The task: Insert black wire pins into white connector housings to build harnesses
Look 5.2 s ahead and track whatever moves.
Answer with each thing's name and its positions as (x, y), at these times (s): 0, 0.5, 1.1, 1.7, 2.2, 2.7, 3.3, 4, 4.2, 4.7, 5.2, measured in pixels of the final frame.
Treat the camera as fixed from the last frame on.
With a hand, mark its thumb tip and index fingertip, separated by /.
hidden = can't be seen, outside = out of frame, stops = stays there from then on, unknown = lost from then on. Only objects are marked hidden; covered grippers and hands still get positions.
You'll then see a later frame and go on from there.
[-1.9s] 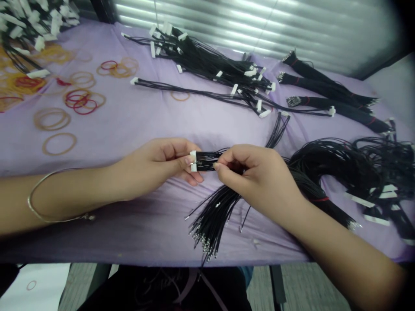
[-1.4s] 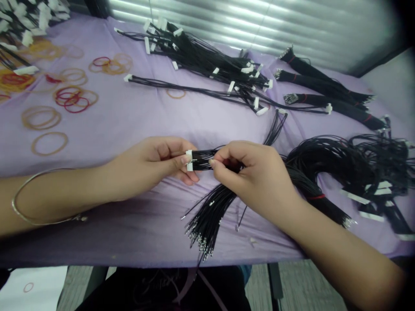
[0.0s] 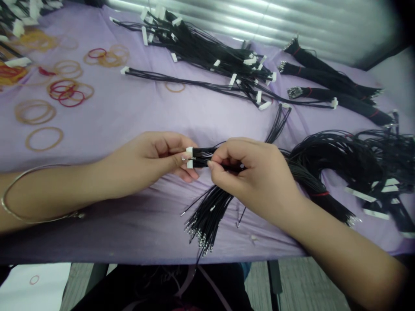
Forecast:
left hand: (200, 161)/(203, 167) (197, 159)/(203, 168) (196, 158)/(203, 169) (196, 161)/(202, 168) (195, 158)/(201, 165) (195, 156)/(195, 154) (196, 159)/(195, 157) (197, 153)/(195, 153) (197, 153)/(194, 154) (196, 155)/(194, 156) (199, 161)/(195, 160)
right hand: (214, 165)/(216, 173) (213, 165)/(216, 174) (213, 164)/(216, 173) (204, 161)/(206, 169) (208, 155)/(204, 161) (218, 156)/(216, 162) (213, 154)/(208, 156) (216, 182)/(220, 191) (215, 167)/(215, 174) (219, 159)/(218, 168) (210, 160)/(209, 167)

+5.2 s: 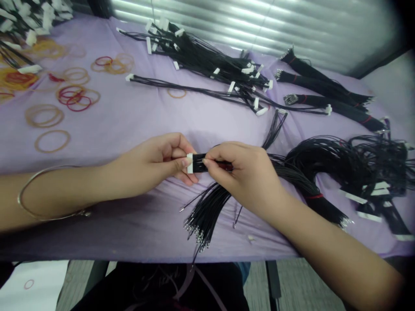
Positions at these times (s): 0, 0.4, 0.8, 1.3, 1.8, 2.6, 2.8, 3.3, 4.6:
black wire harness with white connectors: (201, 162) (210, 158) (246, 141) (248, 186) (250, 141) (262, 143) (282, 130) (368, 121) outside
left hand: (199, 164)/(196, 162) (197, 155)/(194, 154) (191, 220)/(220, 197) (189, 249)/(223, 210) (189, 247)/(223, 208) (190, 244)/(219, 205) (190, 241)/(220, 205) (192, 241)/(219, 205) (201, 218)/(221, 200)
right hand: (209, 163)/(209, 170) (203, 170)/(203, 143) (222, 142)/(217, 138) (261, 173)/(247, 175) (302, 83)/(305, 103) (306, 141)/(317, 139) (334, 131)/(333, 124) unknown

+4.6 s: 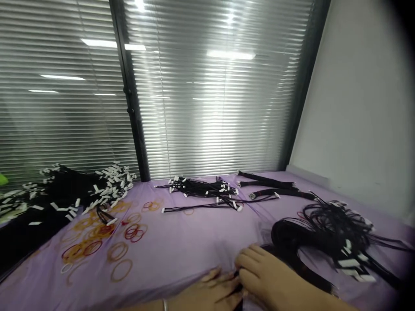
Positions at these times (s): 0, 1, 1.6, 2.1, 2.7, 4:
thin black wire harness with white connectors: (198, 206) (202, 203) (237, 239) (242, 241) (225, 250) (224, 255)
left hand: outside/(245, 294) (176, 205)/(174, 206) (211, 247)/(211, 247) (222, 264)/(223, 264) (216, 258)/(217, 255) (218, 264)/(219, 257)
right hand: (241, 281)/(245, 284) (215, 276)/(215, 262) (229, 285)/(226, 284) (234, 286)/(231, 293) (234, 254)/(235, 262) (232, 256)/(235, 264)

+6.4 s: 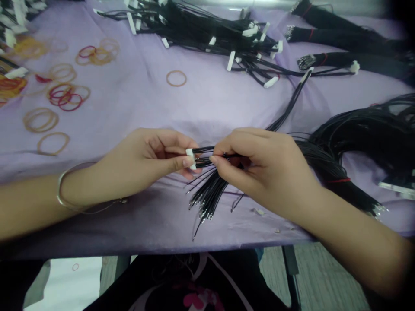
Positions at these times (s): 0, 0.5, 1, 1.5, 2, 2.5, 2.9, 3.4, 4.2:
left hand: (203, 165)/(209, 155) (202, 164)/(205, 157) (201, 163)/(208, 158) (199, 165)/(206, 159) (199, 165)/(209, 159) (198, 162)/(207, 158) (204, 164)/(208, 155) (199, 156)/(207, 152) (199, 154)/(201, 159)
right hand: (217, 158)/(216, 163) (214, 158)/(219, 168) (213, 162)/(216, 166) (211, 162)/(221, 174) (209, 165)/(218, 173) (201, 161)/(207, 169) (209, 169)/(206, 154) (217, 157)/(209, 149) (213, 157)/(213, 156)

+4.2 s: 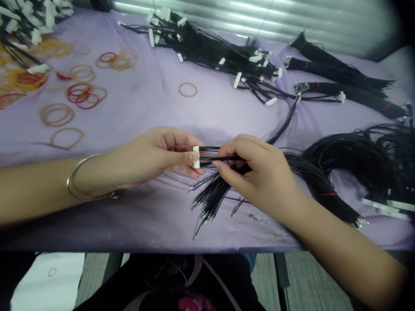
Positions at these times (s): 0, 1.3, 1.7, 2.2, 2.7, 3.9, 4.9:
thin black wire harness with white connectors: (213, 155) (213, 159) (216, 157) (215, 149) (214, 151) (221, 154) (213, 156)
left hand: (207, 159)/(210, 164) (208, 164)/(218, 168) (206, 161)/(212, 164) (205, 153)/(207, 152) (202, 154)/(205, 142) (204, 161)/(207, 149) (204, 163)/(209, 153)
right hand: (219, 163)/(219, 162) (217, 168)/(217, 171) (221, 163)/(219, 158) (224, 157)/(220, 155) (223, 155)/(222, 154) (228, 173)/(224, 178) (220, 166)/(220, 170)

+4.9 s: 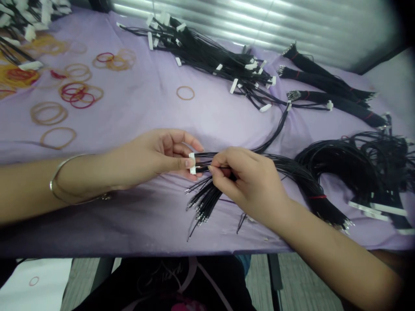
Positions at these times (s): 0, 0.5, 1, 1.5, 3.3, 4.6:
thin black wire harness with white connectors: (209, 159) (206, 159) (207, 159) (203, 159) (247, 148) (216, 148)
left hand: (201, 166)/(205, 156) (200, 165)/(203, 155) (199, 165)/(203, 156) (199, 164)/(202, 156) (199, 148)/(201, 141) (200, 151)/(202, 140)
right hand: (216, 169)/(216, 173) (217, 170)/(217, 174) (216, 171)/(216, 175) (206, 169)/(205, 173) (279, 201)/(267, 203) (220, 140)/(209, 138)

